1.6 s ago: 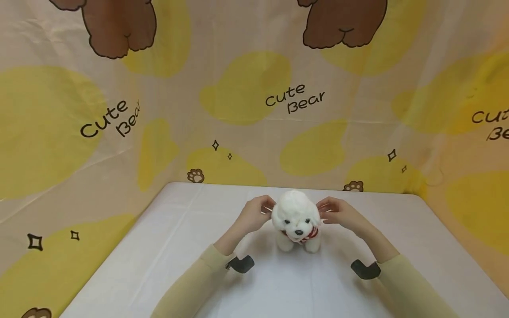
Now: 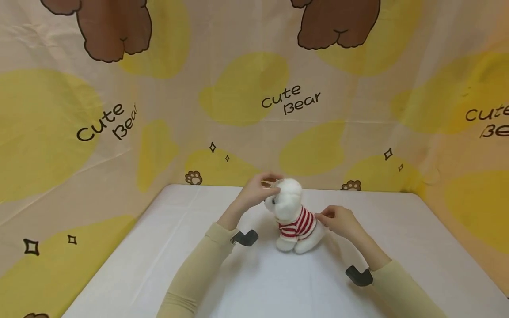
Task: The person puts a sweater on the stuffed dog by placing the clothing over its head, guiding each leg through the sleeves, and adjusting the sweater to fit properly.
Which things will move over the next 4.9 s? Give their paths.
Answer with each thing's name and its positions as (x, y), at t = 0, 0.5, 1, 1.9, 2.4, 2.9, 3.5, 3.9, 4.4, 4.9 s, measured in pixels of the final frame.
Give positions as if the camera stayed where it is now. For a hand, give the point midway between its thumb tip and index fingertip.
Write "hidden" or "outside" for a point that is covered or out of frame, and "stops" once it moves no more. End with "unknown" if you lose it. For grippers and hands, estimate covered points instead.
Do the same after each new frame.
left hand: (280, 185) (291, 193) (292, 192) (292, 193) (290, 192) (291, 194) (290, 193) (289, 192) (277, 188) (271, 191)
right hand: (316, 219) (323, 224) (320, 227) (321, 236) (314, 215) unknown

